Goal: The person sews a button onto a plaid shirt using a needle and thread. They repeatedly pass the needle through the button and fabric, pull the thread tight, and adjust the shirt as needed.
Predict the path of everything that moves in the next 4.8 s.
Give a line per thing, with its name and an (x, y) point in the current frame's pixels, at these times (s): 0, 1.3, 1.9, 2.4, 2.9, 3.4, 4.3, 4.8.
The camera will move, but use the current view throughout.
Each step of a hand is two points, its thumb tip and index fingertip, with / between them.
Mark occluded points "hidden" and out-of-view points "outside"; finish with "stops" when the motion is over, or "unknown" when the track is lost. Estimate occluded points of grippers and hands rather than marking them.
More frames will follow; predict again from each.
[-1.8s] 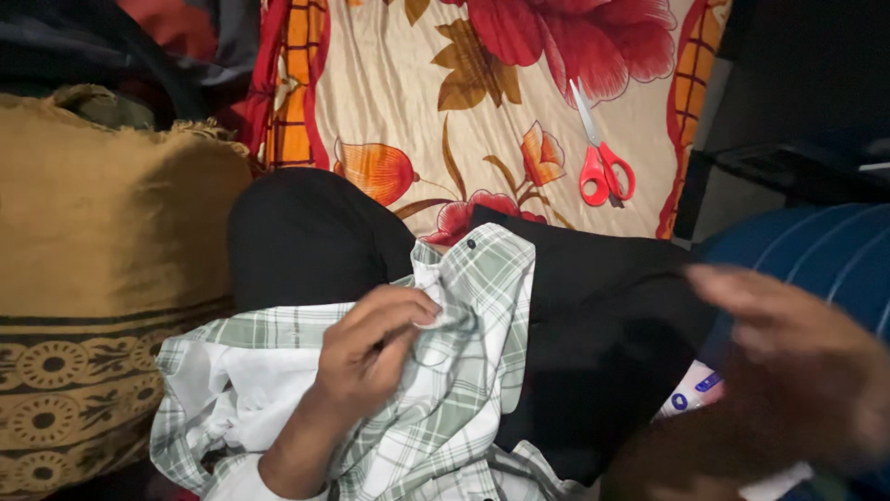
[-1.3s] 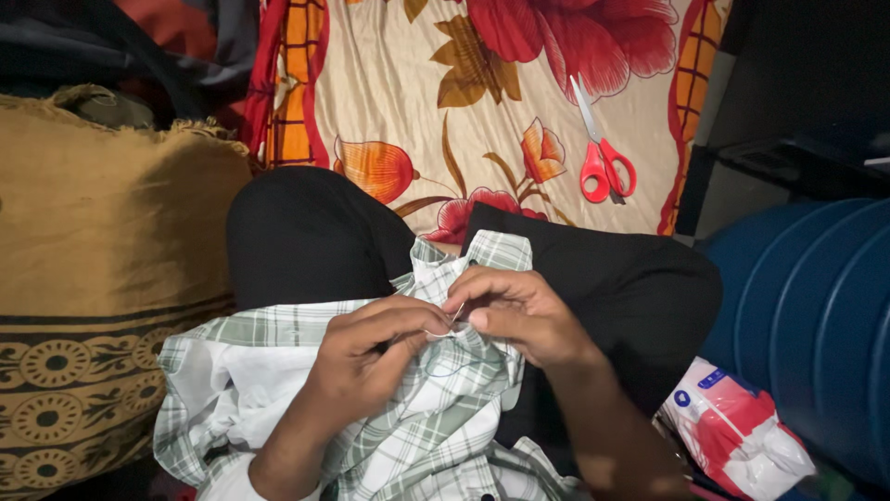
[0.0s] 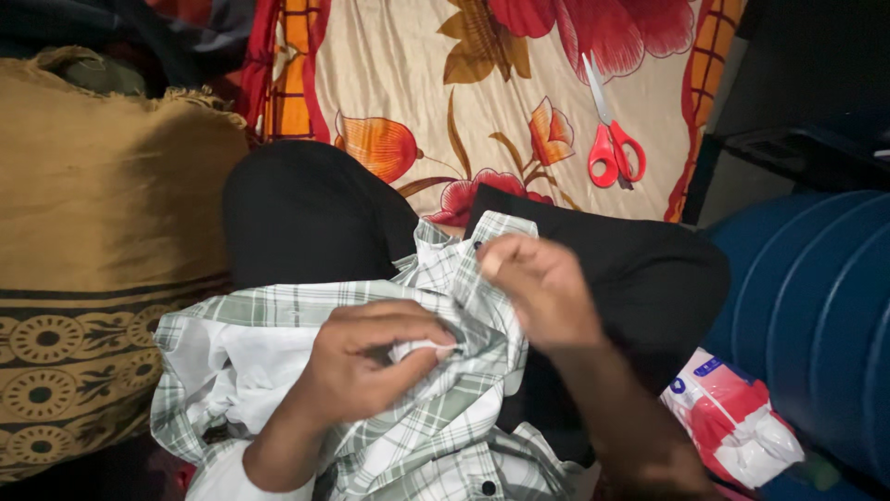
green and white plaid shirt: (382, 369) (368, 368) (355, 370) (354, 371) (355, 373) stops
small black button: (458, 349) hidden (456, 346) (448, 339) (445, 337) (447, 332) (442, 325) (448, 323)
sewing needle with teal thread: hidden hidden (452, 295) (454, 317) (454, 321) (455, 317) hidden hidden
left hand: (437, 353)/(446, 338) (432, 366)/(447, 352) (438, 357)/(447, 342) (430, 349)/(440, 331) (429, 346)/(436, 329) (434, 336)/(436, 325) (429, 328)/(429, 316) (435, 327)/(435, 316)
right hand: (490, 265)/(486, 265) (843, 41)/(796, 71) (469, 274)/(463, 271) (466, 307)/(463, 307) (463, 317)/(462, 317) stops

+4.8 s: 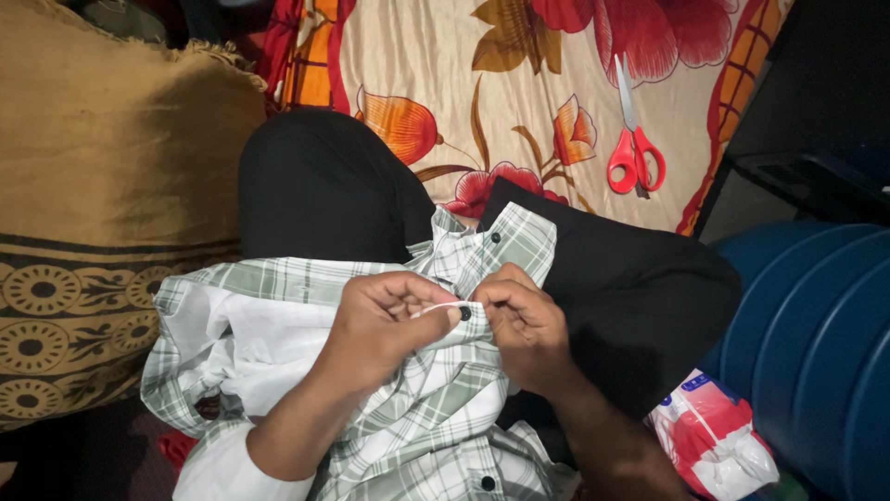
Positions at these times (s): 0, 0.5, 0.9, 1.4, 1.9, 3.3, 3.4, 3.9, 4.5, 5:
small black button: (464, 313) (459, 313) (456, 318) (464, 314) (469, 307) (434, 273) (436, 272) (457, 285) (460, 286) (464, 289)
sewing needle with teal thread: hidden hidden hidden hidden hidden hidden (857, 369) (475, 322) (465, 305) (467, 300)
left hand: (452, 317)/(453, 305) (447, 319)/(454, 301) (446, 321)/(454, 305) (450, 319)/(458, 306) (455, 320)/(457, 302) (428, 281)/(425, 266) (428, 284)/(427, 268) (442, 301)/(444, 279) (446, 303)/(446, 280) (449, 308)/(453, 286)
right hand: (476, 308)/(473, 307) (479, 310)/(475, 309) (480, 310)/(475, 308) (489, 315)/(483, 311) (508, 318)/(535, 290) outside outside (487, 324)/(489, 313) (476, 321)/(472, 321) (476, 318)/(474, 318)

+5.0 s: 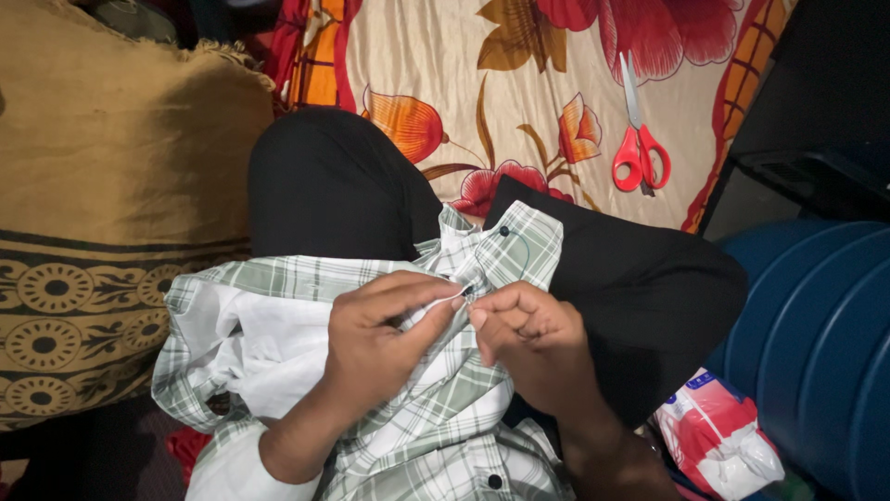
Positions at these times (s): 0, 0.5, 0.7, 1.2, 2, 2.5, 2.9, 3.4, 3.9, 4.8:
small black button: (466, 291) hidden hidden hidden (445, 305) (453, 302) (462, 308) (468, 316) (465, 312) (476, 349)
sewing needle with teal thread: (469, 302) (448, 281) (440, 273) (418, 251) (444, 285) (453, 281) (532, 184) (613, 84) (591, 76) (521, 213)
left hand: (451, 310)/(455, 287) (462, 326)/(455, 304) (457, 323)/(453, 303) (433, 289)/(430, 270) (432, 312)/(437, 295) (440, 317)/(446, 293) (447, 322)/(453, 299) (453, 327)/(457, 304) (451, 326)/(458, 302) (457, 361)/(466, 339)
right hand: (478, 320)/(476, 320) (475, 322)/(483, 308) (481, 321)/(487, 314) (481, 381)/(499, 359) (464, 290)/(448, 284) (470, 272)/(461, 280) (600, 143)/(587, 147) (635, 75)/(632, 78) (598, 86)/(604, 80) (521, 183)/(517, 188)

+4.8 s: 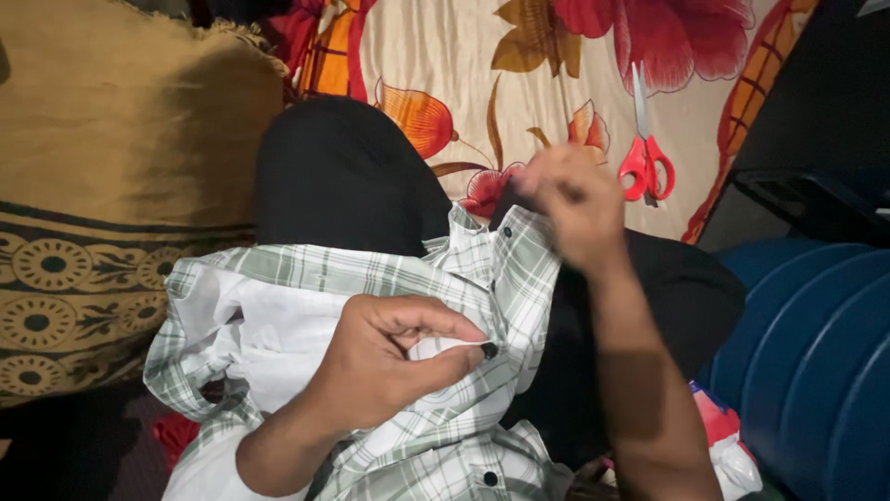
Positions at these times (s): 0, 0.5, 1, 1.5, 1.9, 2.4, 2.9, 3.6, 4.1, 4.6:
small black button: (488, 349) (484, 341) (481, 340) (480, 334) (479, 334) (477, 333) (476, 323) (474, 298) (446, 269) (450, 269)
sewing needle with teal thread: (535, 215) (484, 311) (482, 320) (484, 320) (483, 313) (483, 319) (481, 311) hidden hidden hidden
left hand: (468, 360)/(479, 339) (466, 352)/(471, 333) (467, 349)/(472, 334) (467, 340)/(471, 328) (466, 343)/(470, 328) (464, 342)/(468, 326) (463, 331)/(465, 319) (461, 314)/(464, 294) (439, 283)/(439, 269) (439, 280)/(438, 262)
right hand: (534, 184)/(530, 189) (503, 308)/(494, 303) (496, 319)/(490, 314) (488, 328)/(490, 316) (494, 308)/(494, 305) (491, 316)/(492, 311) (494, 307)/(495, 296) (544, 346)/(532, 342) (772, 404)/(757, 390) (751, 336)/(733, 319)

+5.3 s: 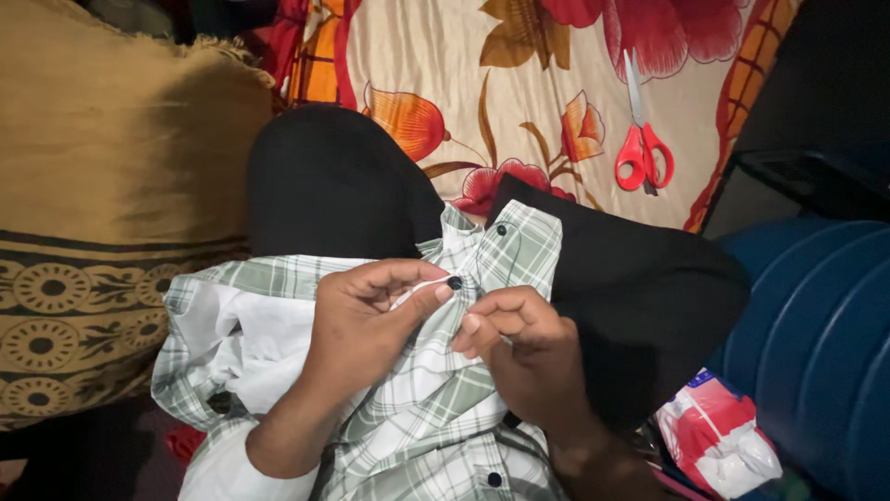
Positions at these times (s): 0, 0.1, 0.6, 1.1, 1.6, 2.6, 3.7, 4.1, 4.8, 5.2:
small black button: (453, 283) (455, 283) (457, 284) hidden hidden hidden (458, 304) (460, 310) (467, 325) (466, 322)
sewing needle with teal thread: (463, 315) (465, 309) (466, 303) (464, 298) hidden hidden (581, 121) (591, 86) (517, 203) (464, 288)
left hand: (441, 293)/(442, 275) (440, 293)/(443, 275) (444, 297)/(445, 279) (435, 311)/(448, 290) (435, 309)/(441, 287) (420, 282)/(425, 268) (444, 316)/(448, 293) (446, 323)/(450, 298) (452, 336)/(460, 320) (451, 332)/(457, 314)
right hand: (470, 322)/(475, 317) (473, 319)/(478, 314) (474, 317)/(476, 313) (472, 313)/(471, 305) (467, 315)/(474, 305) (573, 229)/(559, 229) (602, 116)/(592, 124) (599, 78)/(597, 76) (492, 191)/(491, 189) (474, 278)/(473, 276)

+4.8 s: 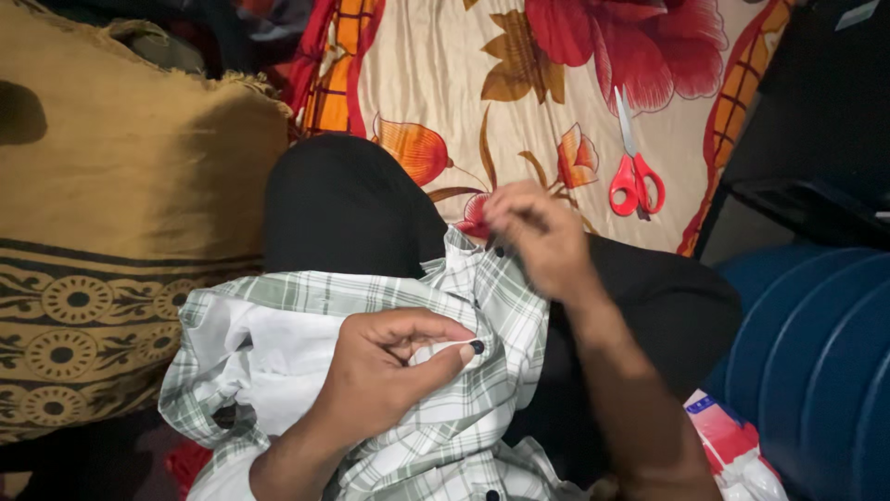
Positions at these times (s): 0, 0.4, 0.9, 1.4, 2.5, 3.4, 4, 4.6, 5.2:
small black button: (476, 347) (475, 343) (474, 339) (471, 334) (462, 323) (465, 328) (466, 331) (465, 326) (465, 322)
sewing needle with teal thread: (525, 229) (474, 310) (474, 326) (477, 322) hidden hidden hidden hidden hidden
left hand: (462, 357)/(470, 341) (461, 353)/(467, 335) (462, 350)/(465, 329) (456, 344)/(460, 323) (451, 330)/(450, 318) stops
right hand: (500, 218)/(499, 216) (483, 301)/(482, 300) (482, 323)/(482, 321) (484, 322)/(482, 320) (484, 319)/(484, 315) (483, 323)/(485, 318) (486, 327)/(485, 322) (489, 326)/(487, 322) (491, 320)/(491, 318)

